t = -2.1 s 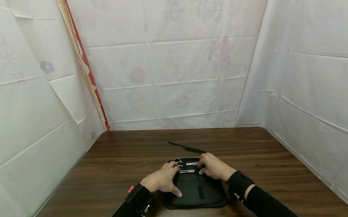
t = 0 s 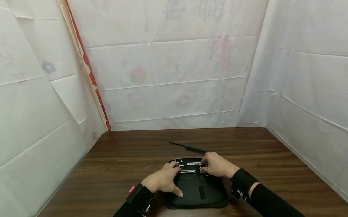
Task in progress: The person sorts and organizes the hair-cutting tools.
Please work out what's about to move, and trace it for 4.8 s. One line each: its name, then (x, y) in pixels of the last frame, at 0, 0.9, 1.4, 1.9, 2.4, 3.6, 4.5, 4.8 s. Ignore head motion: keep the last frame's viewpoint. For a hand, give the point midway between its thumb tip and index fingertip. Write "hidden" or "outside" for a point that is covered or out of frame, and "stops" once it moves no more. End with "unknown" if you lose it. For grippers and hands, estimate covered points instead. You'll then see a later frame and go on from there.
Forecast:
right hand: (196, 169) (198, 151) (193, 153) (194, 154) (195, 155) (198, 157) stops

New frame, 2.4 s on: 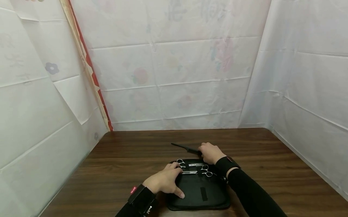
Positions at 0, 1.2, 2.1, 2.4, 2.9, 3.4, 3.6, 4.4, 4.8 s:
black tail comb: (194, 151) (195, 153) (195, 153) (196, 152) (194, 149) (193, 153) (192, 154) (188, 152) (186, 152)
left hand: (180, 185) (180, 186) (180, 186) (180, 186) (180, 185) (180, 183) (180, 179) (178, 153) (179, 150)
right hand: (197, 156) (200, 158) (201, 157) (202, 158) (200, 156) (199, 159) (198, 161) (193, 163) (191, 166)

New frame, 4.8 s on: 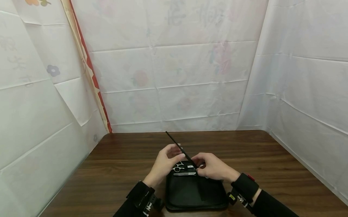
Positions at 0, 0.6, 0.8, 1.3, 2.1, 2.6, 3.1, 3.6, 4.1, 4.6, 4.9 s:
black tail comb: (184, 153) (182, 151) (181, 151) (181, 151) (179, 153) (180, 156) (181, 158) (178, 163) (175, 168) (174, 173) (174, 175)
left hand: (178, 151) (178, 149) (178, 148) (177, 147) (176, 149) (179, 155) (181, 158) (178, 165) (176, 170) (174, 177) (173, 181)
right hand: (189, 167) (187, 168) (186, 168) (186, 167) (197, 173) (199, 182) stops

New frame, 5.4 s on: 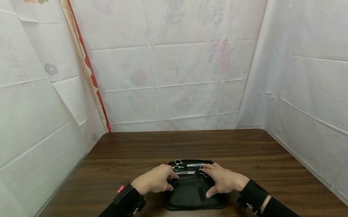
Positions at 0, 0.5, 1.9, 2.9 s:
black tail comb: (171, 180) (172, 185) (173, 191) (174, 193)
left hand: (171, 186) (171, 190) (171, 198) (172, 199)

